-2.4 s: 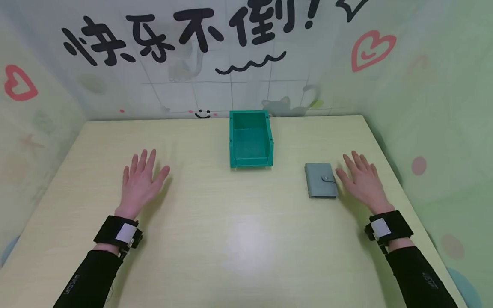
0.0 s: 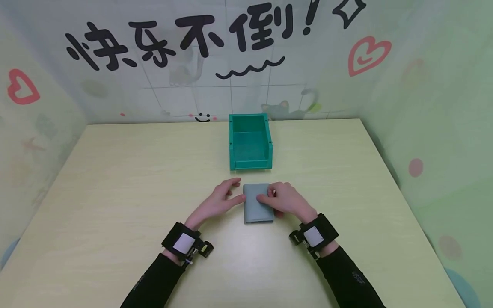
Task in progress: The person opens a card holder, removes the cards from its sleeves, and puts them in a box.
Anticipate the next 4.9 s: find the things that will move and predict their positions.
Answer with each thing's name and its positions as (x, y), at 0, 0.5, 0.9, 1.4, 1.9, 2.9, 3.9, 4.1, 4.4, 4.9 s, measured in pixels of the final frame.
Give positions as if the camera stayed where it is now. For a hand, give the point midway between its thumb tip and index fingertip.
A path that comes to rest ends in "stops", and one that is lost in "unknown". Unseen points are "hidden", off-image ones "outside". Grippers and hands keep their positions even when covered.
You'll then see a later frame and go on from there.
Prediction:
gray-blue card holder: (258, 203) (255, 203) (254, 203) (254, 202) (254, 202) (253, 201) (248, 203) (242, 202) stops
left hand: (239, 186) (245, 189) (245, 189) (245, 189) (245, 189) (244, 189) (232, 182) (225, 184) (219, 185) (237, 193)
right hand: (261, 199) (255, 200) (256, 201) (259, 199) (267, 194) (263, 196) (253, 191) stops

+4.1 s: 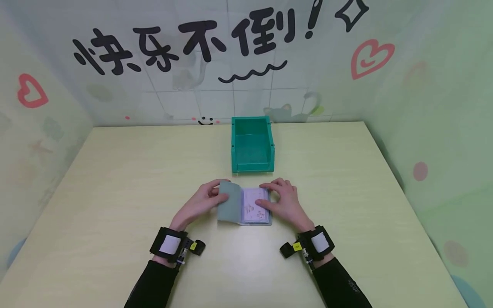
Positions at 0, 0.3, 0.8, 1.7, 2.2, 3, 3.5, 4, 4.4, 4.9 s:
pink floral card: (255, 205) (255, 205) (255, 205) (254, 206) (254, 206) (250, 206) (248, 206) (232, 206) (227, 197) (237, 172)
left hand: (227, 187) (221, 187) (239, 196) (239, 194) (240, 194) (237, 194) (237, 196) (226, 197) (220, 188) (229, 167)

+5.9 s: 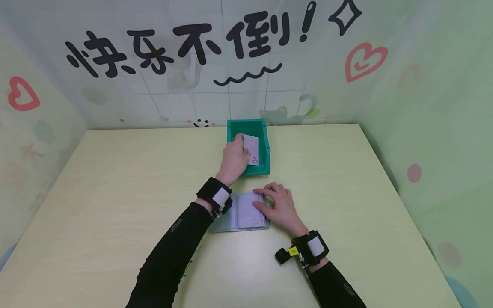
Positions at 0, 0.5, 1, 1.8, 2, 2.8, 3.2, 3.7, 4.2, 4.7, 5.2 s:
pink floral card: (250, 150) (255, 152) (257, 156) (258, 157) (258, 157) (254, 158) stops
left hand: (243, 141) (252, 150) (253, 155) (255, 163) (254, 159) (237, 197) (236, 197) (232, 197) (232, 189) (236, 191) (227, 192)
right hand: (251, 196) (251, 196) (251, 196) (251, 197) (251, 196) (248, 198) (249, 198) (248, 202) (245, 205) (241, 208) (240, 205)

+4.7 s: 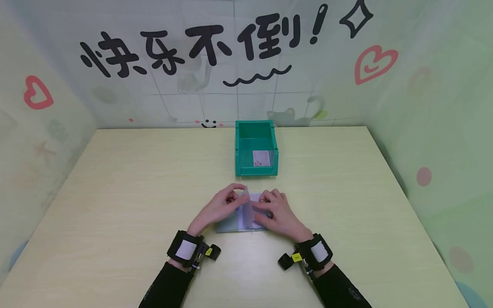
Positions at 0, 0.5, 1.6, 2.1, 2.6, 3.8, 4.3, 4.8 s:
pink floral card: (258, 210) (258, 210) (258, 210) (255, 210) (253, 210) (251, 211) (246, 211) (235, 209)
left hand: (244, 191) (235, 192) (241, 202) (241, 202) (241, 199) (240, 200) (237, 200) (227, 198)
right hand: (248, 209) (247, 206) (256, 198) stops

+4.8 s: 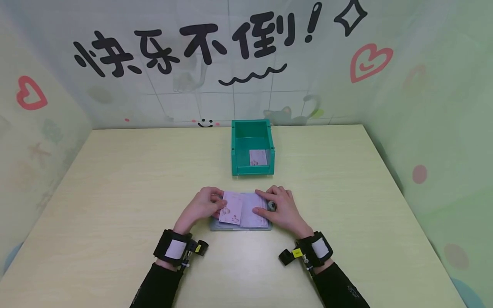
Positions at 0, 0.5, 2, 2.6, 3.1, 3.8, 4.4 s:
gray-blue card holder: (241, 212) (241, 212) (258, 208) stops
pink floral card: (231, 208) (227, 193) (254, 147) (260, 157) stops
left hand: (223, 197) (219, 184) (249, 142) (253, 152) (254, 160) (252, 162) (237, 196)
right hand: (252, 199) (252, 199) (269, 197) (269, 197) (269, 196) (269, 195) (263, 192)

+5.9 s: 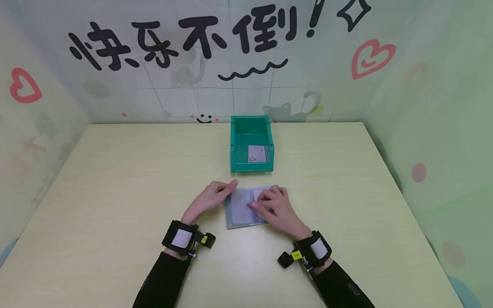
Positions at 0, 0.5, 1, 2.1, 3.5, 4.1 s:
pink floral card: (260, 200) (260, 200) (260, 200) (256, 203) (253, 202) (249, 202)
right hand: (248, 207) (256, 197) stops

